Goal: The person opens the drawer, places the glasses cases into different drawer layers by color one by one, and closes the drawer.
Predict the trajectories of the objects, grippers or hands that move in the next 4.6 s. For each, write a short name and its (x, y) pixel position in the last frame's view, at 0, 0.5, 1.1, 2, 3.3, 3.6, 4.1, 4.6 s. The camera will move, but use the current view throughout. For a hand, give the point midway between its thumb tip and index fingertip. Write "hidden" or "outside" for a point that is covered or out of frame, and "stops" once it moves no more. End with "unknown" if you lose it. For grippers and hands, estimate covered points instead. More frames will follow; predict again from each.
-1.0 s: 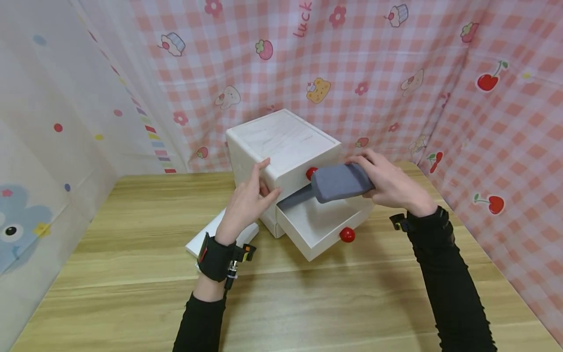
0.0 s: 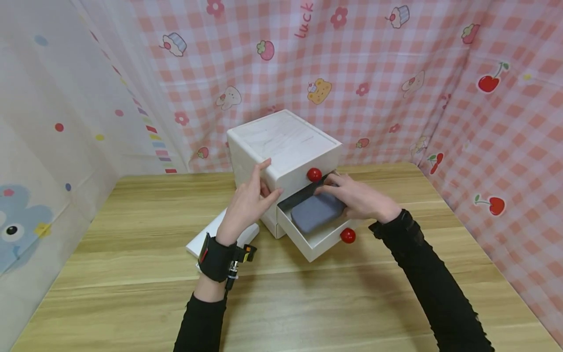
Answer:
white drawer with red knob: (326, 220) (326, 220) (326, 220) (327, 219) (307, 200) stops
right hand: (326, 201) (318, 209) (344, 211) (344, 235) (313, 202) (309, 199) stops

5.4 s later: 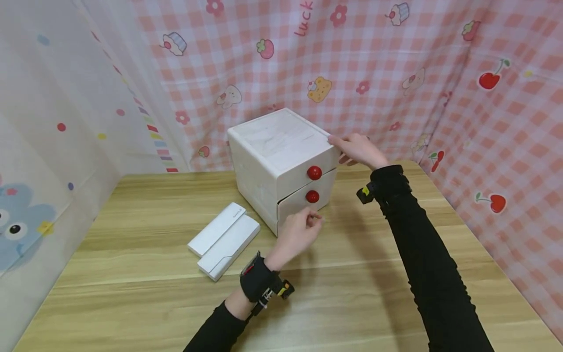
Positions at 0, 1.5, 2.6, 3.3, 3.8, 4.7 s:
white drawer with red knob: (301, 212) (304, 214) (312, 218) (317, 224) (322, 231) (325, 236)
left hand: (320, 217) (310, 209) (325, 217) (335, 233) (345, 244) (361, 261)

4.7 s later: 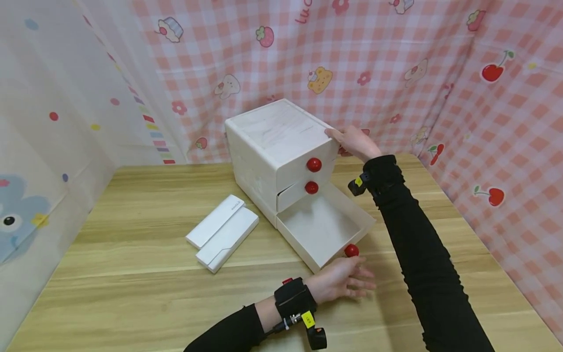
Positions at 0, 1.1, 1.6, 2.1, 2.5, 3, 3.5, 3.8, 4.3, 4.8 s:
white glasses case with flap: (228, 240) hidden (240, 228) (241, 232) (243, 235) (251, 234) (284, 235) (308, 221) (325, 214) (323, 209)
left hand: (360, 254) (277, 225) (235, 227) (236, 241) (239, 243) (248, 235) (281, 231) (301, 222) (324, 214) (322, 209)

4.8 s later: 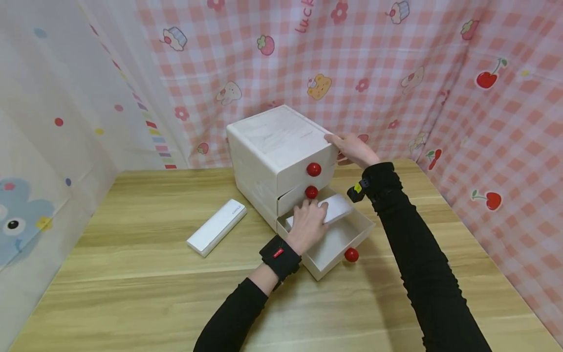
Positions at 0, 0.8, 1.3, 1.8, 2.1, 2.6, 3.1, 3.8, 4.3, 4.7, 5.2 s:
white glasses case with flap: (323, 212) (312, 209) stops
slim white glasses case: (216, 228) (216, 228) (216, 228) (216, 228) (216, 228) (216, 228) (229, 217) (227, 221) (230, 219) (239, 222) (254, 230)
left hand: (322, 213) (311, 212) (317, 217) (319, 227) (303, 234) (259, 221) (231, 215) (227, 220) (230, 217) (235, 221) (249, 231)

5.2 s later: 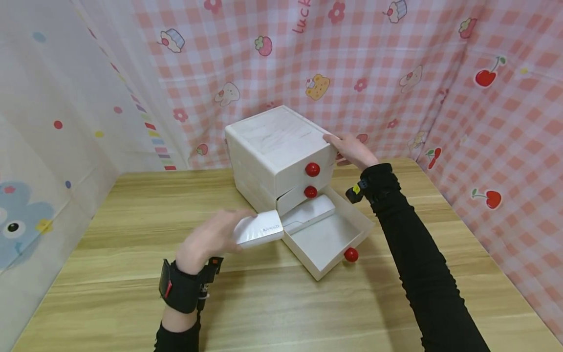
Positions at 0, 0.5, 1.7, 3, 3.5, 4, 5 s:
white drawer with red knob: (324, 233) (324, 233) (324, 233) (324, 233) (324, 233) (324, 233) (317, 223)
slim white glasses case: (252, 231) (291, 235) (332, 222) (328, 226) (321, 226) stops
left hand: (248, 232) (282, 236) (329, 225) (331, 229) (344, 238) (354, 253) (349, 237)

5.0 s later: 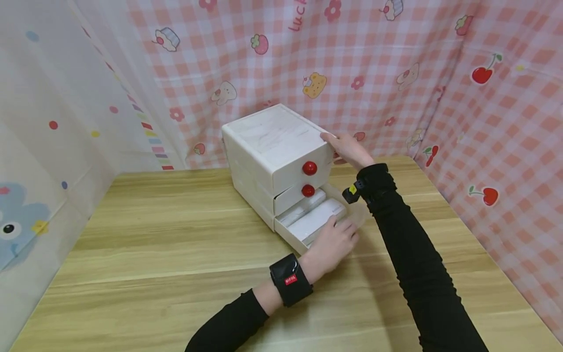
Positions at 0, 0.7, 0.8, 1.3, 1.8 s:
white drawer with red knob: (314, 222) (307, 212) (305, 212) (302, 211) (300, 211)
left hand: (346, 235) (320, 215) (317, 212) stops

